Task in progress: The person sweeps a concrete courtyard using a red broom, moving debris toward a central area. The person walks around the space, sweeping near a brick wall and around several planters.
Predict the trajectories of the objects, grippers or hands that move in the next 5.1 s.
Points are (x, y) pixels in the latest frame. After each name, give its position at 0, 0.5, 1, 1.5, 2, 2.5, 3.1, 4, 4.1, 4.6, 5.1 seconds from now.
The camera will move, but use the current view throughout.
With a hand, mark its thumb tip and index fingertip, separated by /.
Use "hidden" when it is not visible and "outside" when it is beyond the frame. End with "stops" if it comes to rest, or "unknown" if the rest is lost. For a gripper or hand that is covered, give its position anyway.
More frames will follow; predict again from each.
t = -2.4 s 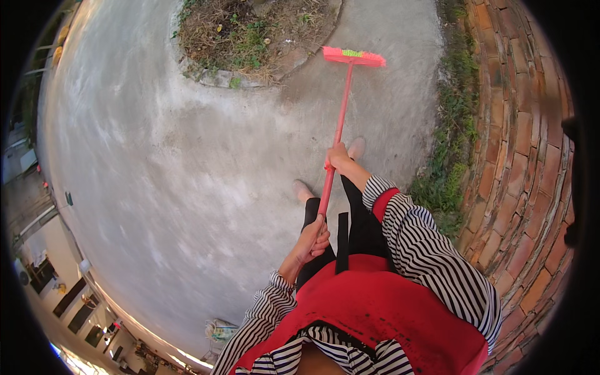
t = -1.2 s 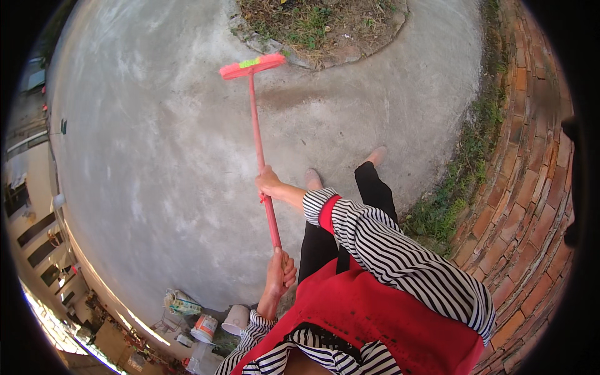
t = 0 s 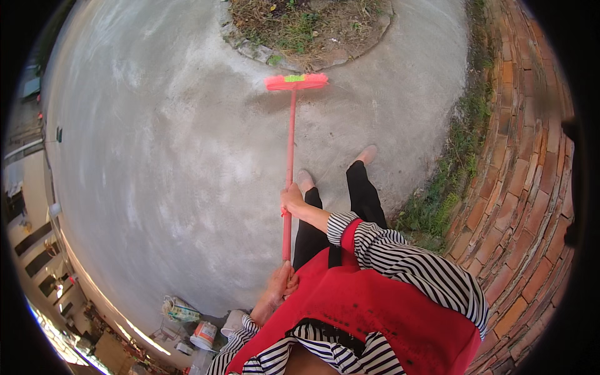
red long-handled broom: (291, 159) (356, 141) (342, 144) (431, 98) (456, 105) (442, 120) (448, 134) (408, 183) (398, 180) (386, 198) (396, 218)
left hand: (287, 258)/(288, 272) (323, 236)/(317, 251) (291, 247)/(286, 264) (411, 138)/(407, 147) (431, 142)/(424, 145) (414, 158)/(406, 159) (423, 172)/(415, 170) (362, 196)/(352, 194) (343, 199)/(330, 198) (328, 217)/(320, 216) (346, 233)/(340, 228)
right hand: (282, 190)/(286, 189) (333, 167)/(334, 170) (307, 181)/(308, 179) (405, 103)/(405, 108) (434, 108)/(433, 112) (415, 120)/(412, 122) (422, 134)/(419, 136) (375, 167)/(373, 168) (362, 166)/(360, 168) (354, 182)/(352, 184) (370, 197)/(368, 201)

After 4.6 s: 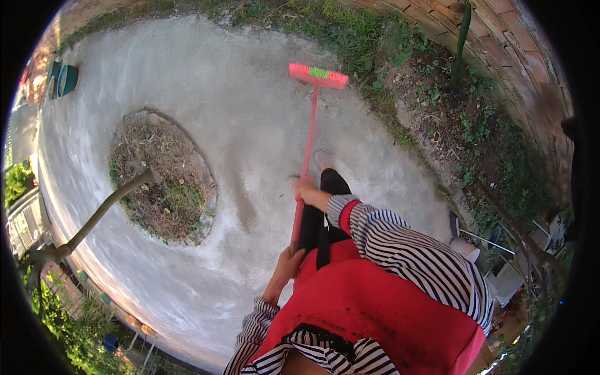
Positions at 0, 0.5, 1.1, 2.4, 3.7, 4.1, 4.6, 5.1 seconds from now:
red long-handled broom: (308, 150) (332, 137) (331, 158) (243, 120) (250, 174) (255, 165) (225, 118) (240, 135)
left hand: (303, 249)/(301, 255) (321, 235)/(316, 239) (315, 254)/(310, 255) (286, 211)/(285, 222) (308, 265)/(311, 275) (307, 255)/(311, 262) (259, 181)/(269, 191) (286, 216)/(292, 225)
right hand: (295, 182)/(296, 185) (312, 162)/(314, 168) (312, 181)/(314, 187) (255, 155)/(258, 156) (274, 217)/(281, 215) (274, 203)/(280, 202) (240, 142)/(243, 139) (258, 165)/(263, 166)

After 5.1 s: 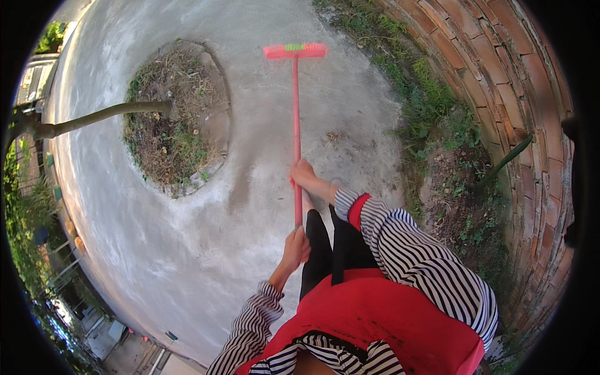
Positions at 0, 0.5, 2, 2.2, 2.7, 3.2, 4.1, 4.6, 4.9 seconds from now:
red long-handled broom: (297, 129) (298, 177) (359, 202) (344, 245) (349, 257) (358, 289) (364, 271) (355, 261) (314, 268)
left hand: (302, 229)/(303, 240) (293, 290)/(291, 298) (325, 276)/(321, 278) (299, 304)/(295, 304) (302, 311)/(297, 310) (290, 323)/(287, 317) (311, 320)/(313, 311) (302, 327)/(306, 315) (287, 343)/(292, 334)
right hand: (293, 165)/(296, 168) (284, 226)/(285, 229) (335, 210)/(334, 212) (322, 248)/(323, 249) (322, 253)/(320, 254) (338, 274)/(339, 274) (344, 257)/(343, 256) (338, 249)/(337, 249) (300, 261)/(298, 260)

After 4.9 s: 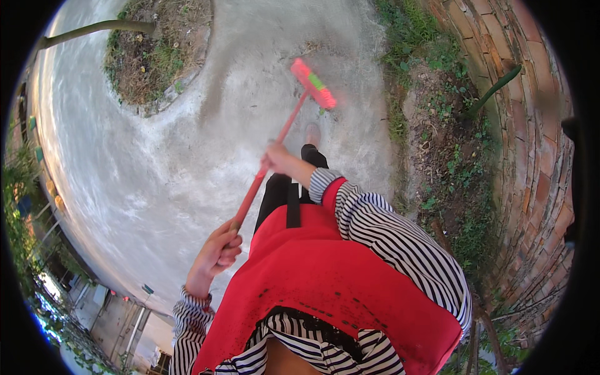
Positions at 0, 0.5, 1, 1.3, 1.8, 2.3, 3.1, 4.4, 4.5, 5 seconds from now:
red long-handled broom: (279, 141) (329, 78) (237, 122) (297, 57) (225, 130) (265, 118) (266, 141) (297, 207) (271, 213) (282, 239)
left hand: (235, 230)/(243, 217) (278, 157)/(279, 155) (218, 241)/(225, 222) (262, 137)/(264, 136) (227, 249)/(228, 232) (250, 209)/(254, 197) (235, 248)/(241, 232) (256, 255)/(264, 248) (242, 271)/(248, 262) (253, 303)/(255, 289)
right hand: (265, 148)/(264, 149) (311, 91)/(311, 92) (232, 140)/(234, 143) (289, 73)/(288, 75) (223, 153)/(225, 154) (261, 134)/(263, 135) (263, 161)/(266, 161) (294, 194)/(293, 196) (273, 203)/(275, 203) (281, 227)/(284, 231)

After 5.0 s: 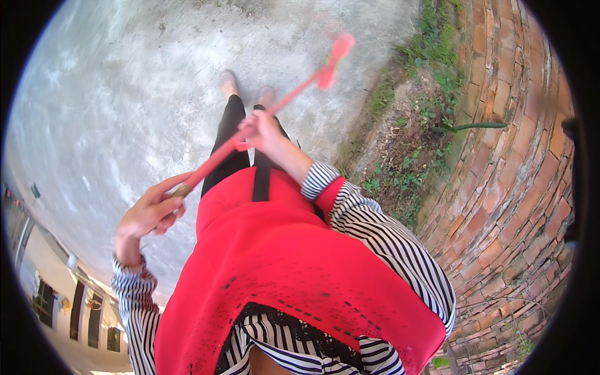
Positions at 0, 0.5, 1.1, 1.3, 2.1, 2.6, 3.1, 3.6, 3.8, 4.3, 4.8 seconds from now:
red long-handled broom: (267, 113) (200, 75) (218, 53) (139, 46) (125, 1) outside outside outside outside outside (147, 32)
left hand: (183, 198)/(192, 176) (125, 194)/(122, 174) (123, 84)/(124, 106) (51, 130)/(58, 152) (33, 84)/(40, 107) outside outside outside outside (172, 52)/(185, 47) (150, 87)/(164, 83)
right hand: (252, 110)/(256, 116) (194, 79)/(197, 83) (237, 63)/(236, 62) (155, 63)/(157, 61) (146, 22)/(146, 25) outside outside outside outside (184, 17)/(186, 16) (169, 45)/(172, 42)

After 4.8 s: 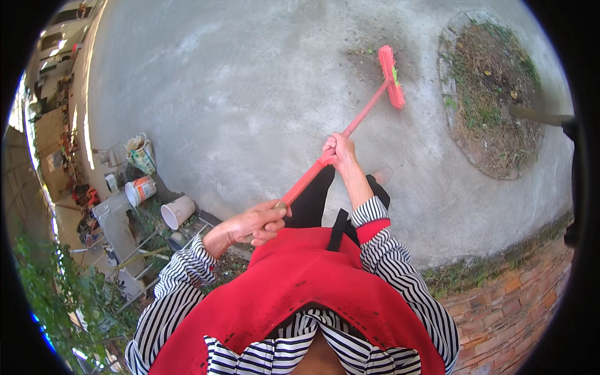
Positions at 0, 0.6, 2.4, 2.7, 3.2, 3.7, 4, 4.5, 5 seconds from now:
red long-handled broom: (345, 135) (374, 183) (313, 151) (308, 178) (294, 158) (340, 244) (347, 194) (406, 234) (403, 166)
left hand: (285, 212)/(289, 217) (308, 201)/(312, 210) (218, 215)/(228, 211) (190, 186)/(203, 185) (192, 173)/(204, 164) (289, 249)/(298, 242) (242, 274)/(256, 248) (366, 236)/(368, 237) (290, 242)/(302, 221)
right hand: (334, 135)/(337, 139) (360, 173)/(363, 174) (286, 146)/(284, 149) (281, 156)/(279, 158) (273, 131)/(271, 135) (328, 210)/(326, 214) (313, 161)/(312, 172) (388, 208)/(390, 208) (354, 140)/(354, 143)

